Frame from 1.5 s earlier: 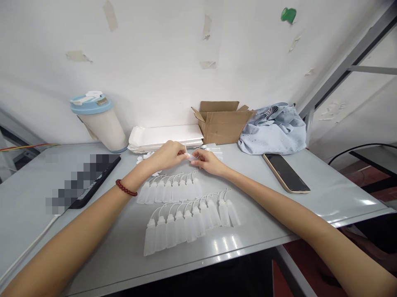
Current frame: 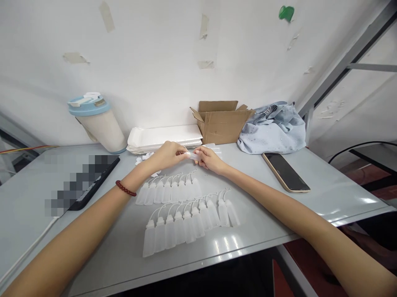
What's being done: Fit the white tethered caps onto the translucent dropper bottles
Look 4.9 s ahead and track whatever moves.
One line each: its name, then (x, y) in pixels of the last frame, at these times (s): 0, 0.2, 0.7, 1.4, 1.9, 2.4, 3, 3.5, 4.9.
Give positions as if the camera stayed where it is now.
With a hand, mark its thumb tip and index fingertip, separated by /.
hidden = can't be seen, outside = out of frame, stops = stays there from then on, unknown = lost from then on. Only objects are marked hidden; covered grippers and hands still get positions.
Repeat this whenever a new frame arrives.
translucent dropper bottle: (194, 156) (193, 156) (194, 154) (195, 153) (196, 153) (196, 150) (195, 152) (214, 137) (210, 151)
small white cap: (187, 154) (186, 154) (186, 154) (189, 153) (189, 154) (190, 150) (190, 151) (207, 138) hidden
left hand: (190, 155)/(184, 163) (189, 154)/(182, 162) (190, 152)/(184, 163) (192, 151)/(186, 163) (192, 156)/(185, 160) (192, 153)/(186, 158) (194, 149)/(188, 162) (173, 136)/(173, 135) (161, 159)/(164, 156)
right hand: (196, 151)/(195, 155) (193, 152)/(194, 154) (193, 152)/(195, 154) (194, 148)/(196, 153) (195, 146)/(202, 155) (198, 142)/(202, 153) (195, 145)/(197, 158) (210, 135)/(210, 139) (203, 147)/(206, 152)

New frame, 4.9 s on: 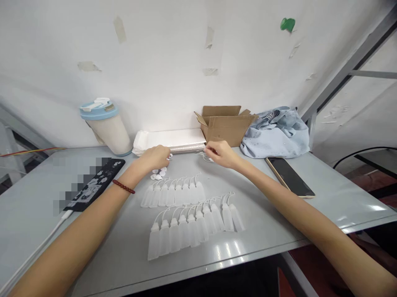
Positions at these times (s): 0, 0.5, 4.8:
translucent dropper bottle: (201, 192) (201, 192) (195, 163)
small white cap: (170, 157) (173, 161) (194, 159)
right hand: (206, 150)/(209, 156) (201, 192)/(212, 192) (195, 165)/(192, 157)

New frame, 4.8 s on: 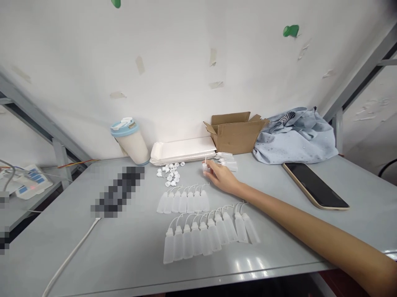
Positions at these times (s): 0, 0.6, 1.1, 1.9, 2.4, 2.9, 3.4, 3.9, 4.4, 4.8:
right hand: (206, 173)/(203, 165) (206, 173)/(203, 165) (206, 173)/(202, 165) (206, 174)/(202, 163) (205, 174)/(202, 167) (205, 174)/(203, 168) (205, 174)/(202, 167) (206, 174)/(204, 169) (206, 173)/(209, 175) (204, 174)/(208, 175)

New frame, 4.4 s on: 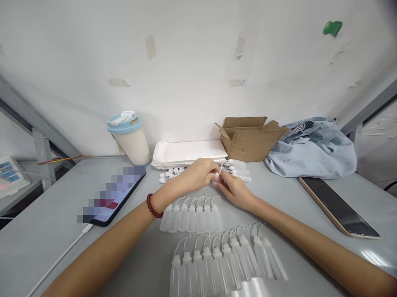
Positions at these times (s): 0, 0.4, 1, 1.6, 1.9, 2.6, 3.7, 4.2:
translucent dropper bottle: (216, 179) (216, 179) (216, 180) (221, 174) (221, 175) (222, 175) (239, 170) (241, 170)
left hand: (214, 174)/(218, 178) (214, 175)/(215, 179) (214, 170)/(212, 177) (218, 175)/(216, 178) (223, 172)/(214, 182) (225, 173)/(215, 184) (174, 177)/(174, 180) (179, 180)/(182, 182)
right hand: (216, 182)/(219, 184) (215, 183)/(218, 185) (214, 184)/(214, 180) (222, 174)/(216, 177) (224, 172)/(220, 175) (225, 170)/(224, 177) (234, 164)/(234, 164) (237, 165)/(234, 163)

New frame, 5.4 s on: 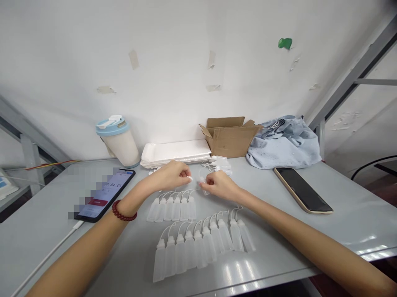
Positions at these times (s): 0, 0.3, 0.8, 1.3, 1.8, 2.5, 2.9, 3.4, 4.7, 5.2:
translucent dropper bottle: (204, 187) (205, 177) (203, 177) (203, 178) (203, 177) (202, 179) (203, 179) (202, 177) (203, 175) (203, 174)
small white cap: (189, 178) (196, 173) stops
left hand: (191, 179)/(190, 182) (198, 174)/(199, 177) (199, 173)/(200, 176) (199, 173)/(196, 179) (197, 174)/(200, 174) (195, 175)/(200, 179) (199, 173)/(196, 175) (196, 176)/(200, 174) (200, 176)/(197, 179) (203, 171)/(196, 183)
right hand: (202, 185)/(212, 191) (201, 179)/(205, 178) (201, 181)/(204, 179) (200, 181)/(203, 179) (201, 181)/(203, 179) (200, 182)/(202, 179) (200, 181)/(202, 179) (200, 181)/(202, 179) (202, 178)/(204, 175) (202, 177)/(204, 175)

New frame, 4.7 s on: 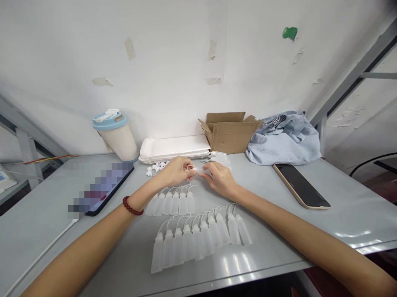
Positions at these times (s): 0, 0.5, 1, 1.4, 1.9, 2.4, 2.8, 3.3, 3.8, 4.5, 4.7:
translucent dropper bottle: (202, 171) (202, 170) (203, 169) (204, 169) (217, 158) (219, 161) (220, 162) (224, 166) stops
translucent dropper bottle: (190, 202) (190, 202) (190, 202) (190, 202) (190, 202) (190, 202) (190, 202) (190, 203) (195, 204) (199, 173) (199, 172)
small white cap: (195, 169) (196, 169) (196, 168) (197, 167) (211, 157) (214, 159) hidden hidden hidden hidden hidden
small white cap: hidden hidden hidden hidden hidden hidden (176, 175) (180, 175) (180, 174) (191, 170) (191, 167)
left hand: (199, 172)/(196, 175) (202, 167)/(195, 178) (200, 169)/(197, 174) (198, 169)/(191, 177) (186, 164)/(187, 166) (173, 179)/(167, 182) (173, 178)/(172, 182) (178, 176)/(178, 180) (179, 176)/(176, 181) (193, 171)/(197, 170) (193, 168)/(198, 166)
right hand: (201, 174)/(203, 171) (201, 173)/(203, 171) (202, 170)/(204, 170) (202, 163)/(210, 170) (213, 154)/(216, 160) (219, 162)/(219, 160) (217, 166)/(216, 164) (195, 198)/(191, 200) (195, 201)/(190, 207) (202, 178)/(197, 180) (202, 179)/(198, 182)

